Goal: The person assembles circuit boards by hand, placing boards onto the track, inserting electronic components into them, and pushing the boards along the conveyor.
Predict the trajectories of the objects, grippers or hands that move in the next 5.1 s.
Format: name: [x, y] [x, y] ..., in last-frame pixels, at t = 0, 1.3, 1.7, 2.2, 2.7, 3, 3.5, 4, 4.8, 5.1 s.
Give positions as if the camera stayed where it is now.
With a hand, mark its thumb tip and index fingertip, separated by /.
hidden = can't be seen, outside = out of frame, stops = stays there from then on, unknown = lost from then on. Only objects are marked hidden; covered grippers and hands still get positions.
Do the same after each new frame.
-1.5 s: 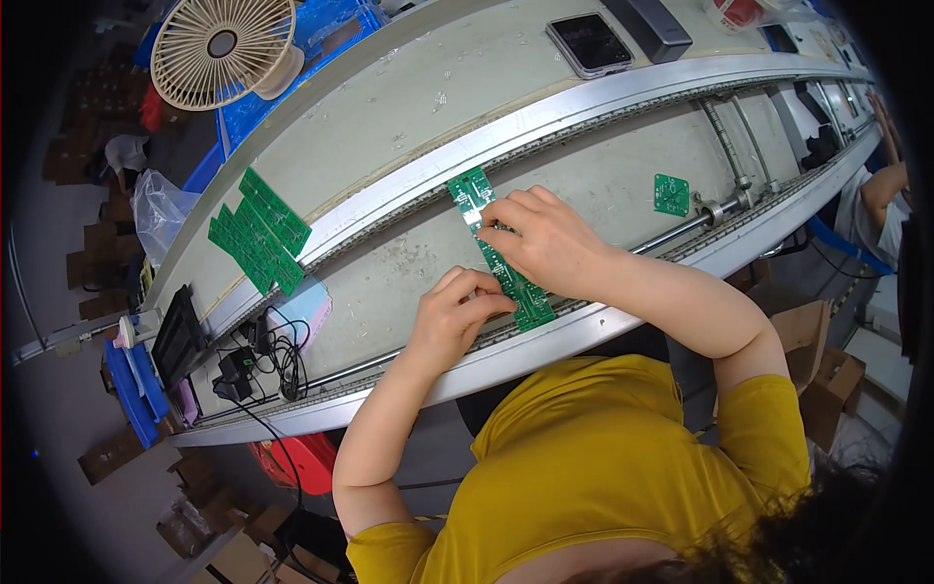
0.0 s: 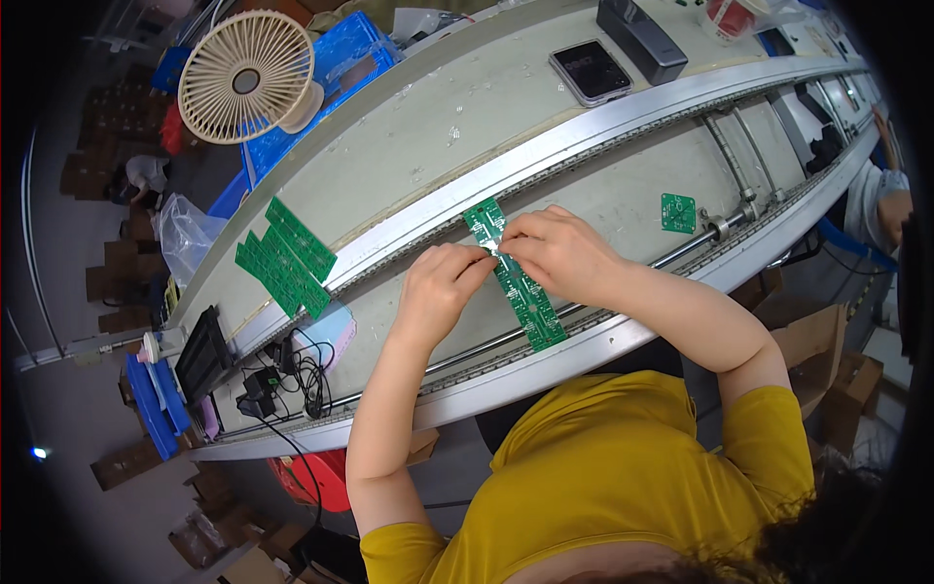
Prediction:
long green circuit board: [515, 274] [515, 274] [515, 274] [532, 261] [640, 206] [705, 167] [758, 117] [787, 112] [800, 123] [800, 123]
long green circuit board: [264, 277] [264, 277] [264, 277] [264, 277] [272, 267] [281, 260] [248, 298] [484, 289] [514, 274] [512, 276]
left hand: [483, 271]/[491, 262] [480, 273]/[491, 262] [410, 283]/[407, 271] [285, 312]/[269, 303] [283, 264]/[277, 278] [287, 253]/[284, 274] [246, 288]/[245, 295] [480, 279]/[467, 266] [514, 267]/[504, 255] [458, 251]/[448, 243]
right hand: [522, 257]/[506, 249] [517, 264]/[506, 253] [526, 271]/[540, 255] [522, 261]/[543, 251] [632, 202]/[655, 194] [700, 165]/[720, 156] [765, 132]/[776, 123] [791, 123]/[799, 118] [559, 72]/[545, 64] [537, 101]/[538, 99]

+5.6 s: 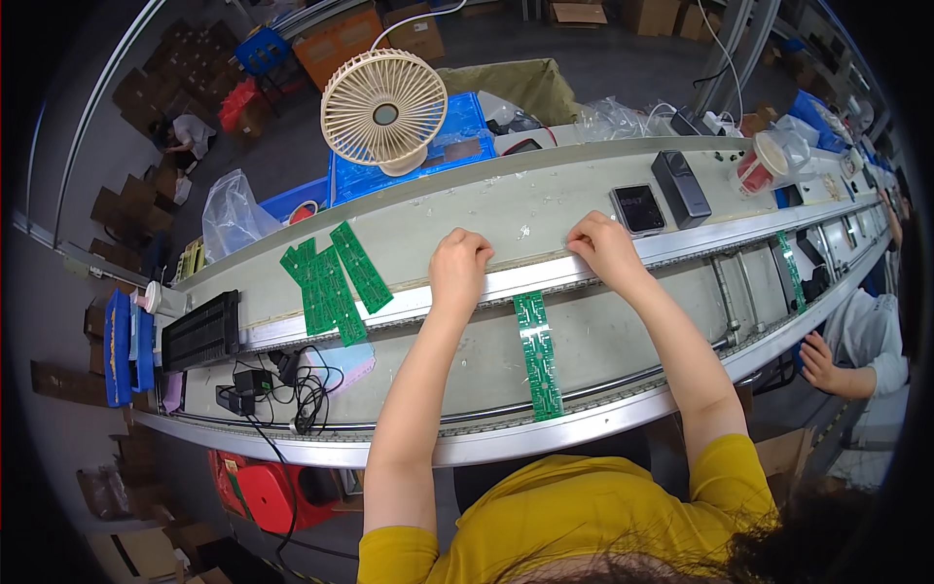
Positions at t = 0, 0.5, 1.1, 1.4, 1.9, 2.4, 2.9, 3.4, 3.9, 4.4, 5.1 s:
left hand: [485, 250]/[483, 250] [471, 251]/[468, 253] [456, 242]/[453, 235] [437, 252]/[437, 240] [434, 260]/[433, 256] [434, 262]/[434, 258] [440, 266]/[439, 259] [463, 273]/[465, 265] [506, 315]/[511, 311] stops
right hand: [578, 245]/[575, 239] [566, 241]/[567, 237] [569, 310]/[564, 306] [569, 311]/[563, 309] [560, 310]/[555, 309] [555, 316]/[550, 313] [556, 318]/[550, 314] [558, 310]/[553, 307] [578, 247]/[580, 244] [575, 248]/[572, 238] [566, 269]/[562, 260]

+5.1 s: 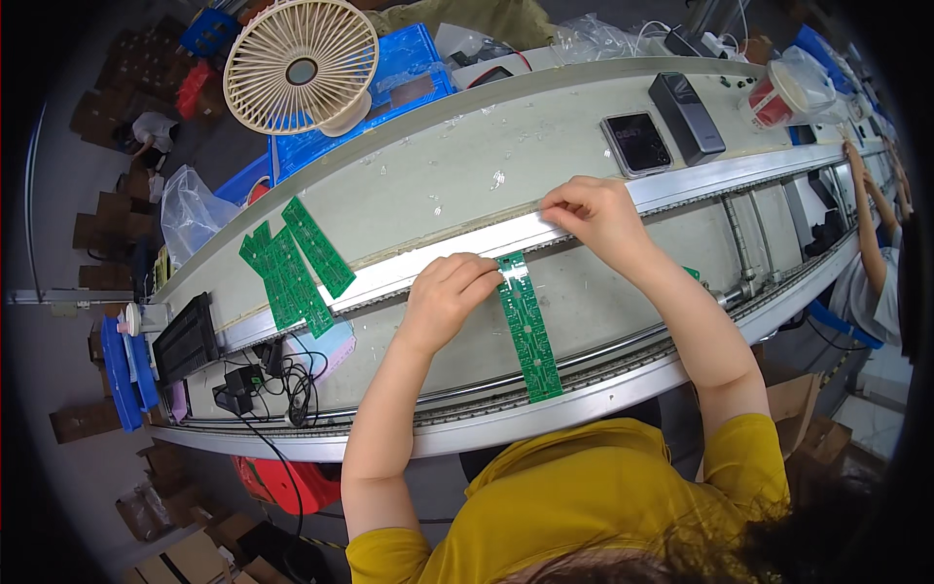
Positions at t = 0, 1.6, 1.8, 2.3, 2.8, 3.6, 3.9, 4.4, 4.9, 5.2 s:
left hand: [491, 286]/[497, 276] [435, 214]/[428, 211] [439, 208]/[432, 205] [442, 208]/[436, 206] [424, 207]/[426, 203] [465, 282]/[464, 274] [479, 298]/[474, 295] [495, 312]/[495, 303] [496, 314]/[506, 310] [496, 316]/[505, 313]
right hand: [555, 218]/[549, 207] [561, 299]/[553, 294] [553, 307]/[547, 308] [548, 313]/[544, 311] [554, 310]/[543, 309] [620, 175]/[618, 171] [618, 136]/[614, 135] [606, 164]/[605, 162] [569, 280]/[563, 274] [564, 284]/[558, 279]

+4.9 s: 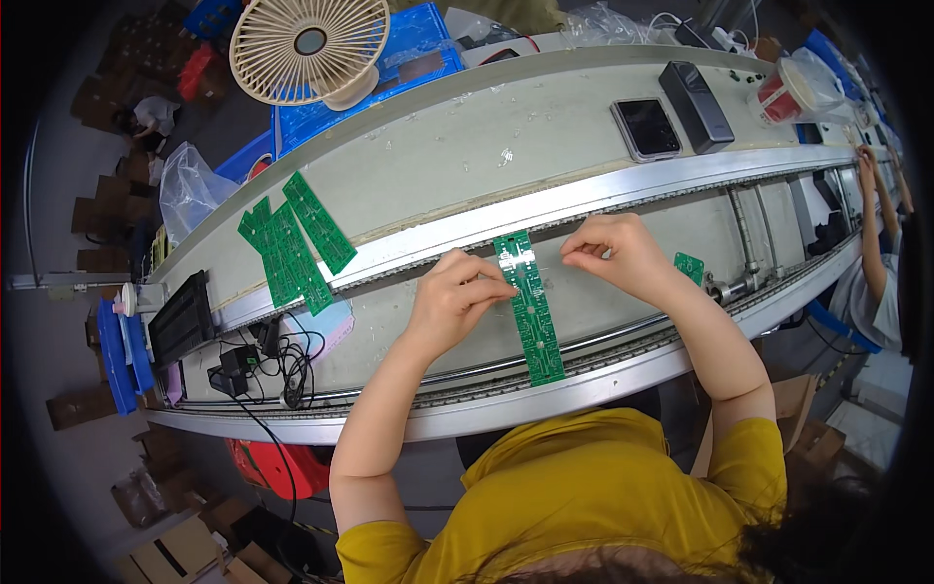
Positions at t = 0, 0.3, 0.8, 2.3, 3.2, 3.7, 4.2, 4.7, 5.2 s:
left hand: [499, 295]/[510, 291] [499, 297]/[509, 294] [496, 296]/[507, 294] [499, 301]/[510, 291] [500, 306]/[512, 291] [495, 293]/[506, 286] [466, 166]/[453, 165] [459, 182]/[459, 177] [463, 226]/[464, 217]
right hand: [575, 262]/[568, 256] [569, 267]/[563, 260] [569, 266]/[560, 259] [554, 295]/[540, 289] [552, 296]/[541, 290] [557, 290]/[545, 285] [566, 312]/[557, 310] [562, 329]/[556, 330] [563, 327]/[556, 328]

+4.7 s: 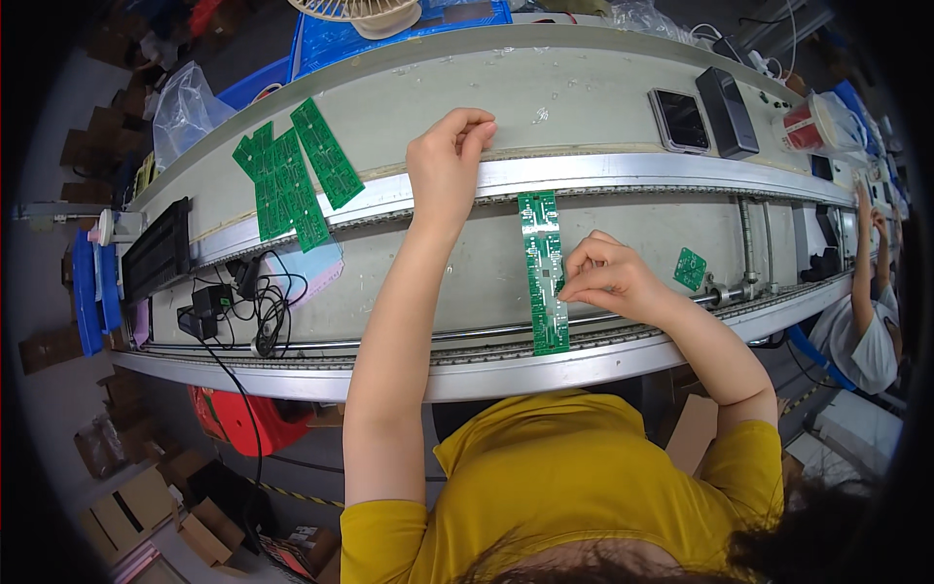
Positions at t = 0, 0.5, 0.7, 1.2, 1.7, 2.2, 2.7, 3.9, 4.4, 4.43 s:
left hand: [487, 132]/[488, 127] [484, 177]/[487, 168] [487, 200]/[488, 189] [493, 233]/[494, 222] [519, 285]/[528, 280] [518, 292]/[532, 292] [514, 298]/[526, 291] [418, 80]/[409, 82] [437, 119]/[440, 117] [439, 126]/[443, 123]
right hand: [569, 301]/[564, 301] [570, 299]/[564, 298] [572, 298]/[565, 299] [575, 297]/[566, 298] [563, 160]/[559, 152] [546, 124]/[539, 113] [549, 127]/[539, 116] [585, 327]/[578, 328] [581, 332]/[569, 336] [581, 332]/[569, 335]

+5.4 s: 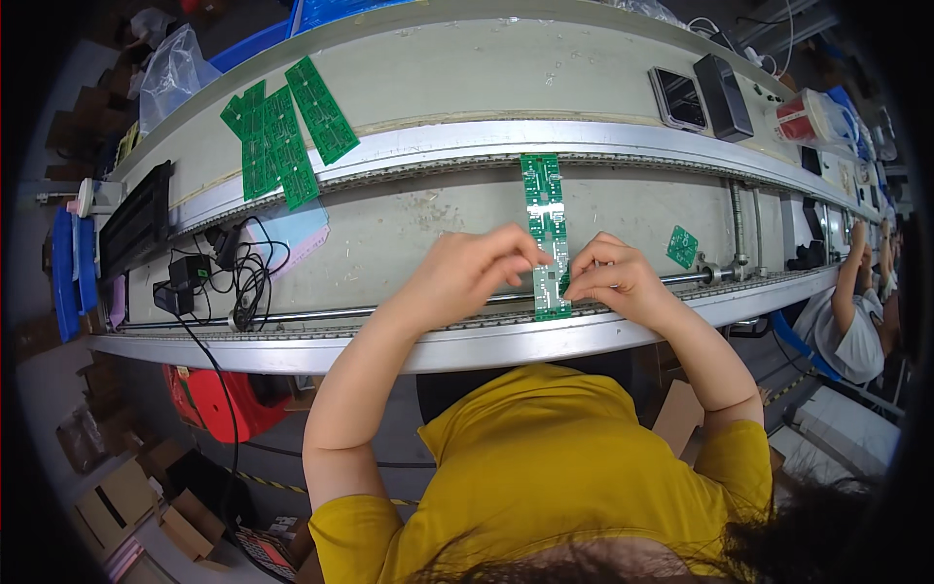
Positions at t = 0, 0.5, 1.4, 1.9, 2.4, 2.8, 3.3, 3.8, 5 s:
left hand: [514, 258]/[519, 255] [532, 281]/[534, 278] [527, 267]/[528, 266] [523, 273]/[524, 274] [531, 277]/[536, 273] [535, 278]/[537, 277] [531, 283]/[538, 280] [519, 282]/[530, 273] [514, 295]/[524, 290]
right hand: [574, 298]/[568, 297] [579, 300]/[573, 300] [568, 290]/[564, 289] [564, 296]/[562, 295] [578, 295]/[575, 296] [582, 301]/[582, 301] [583, 302]/[579, 302] [570, 294]/[567, 285] [565, 283]/[563, 277]

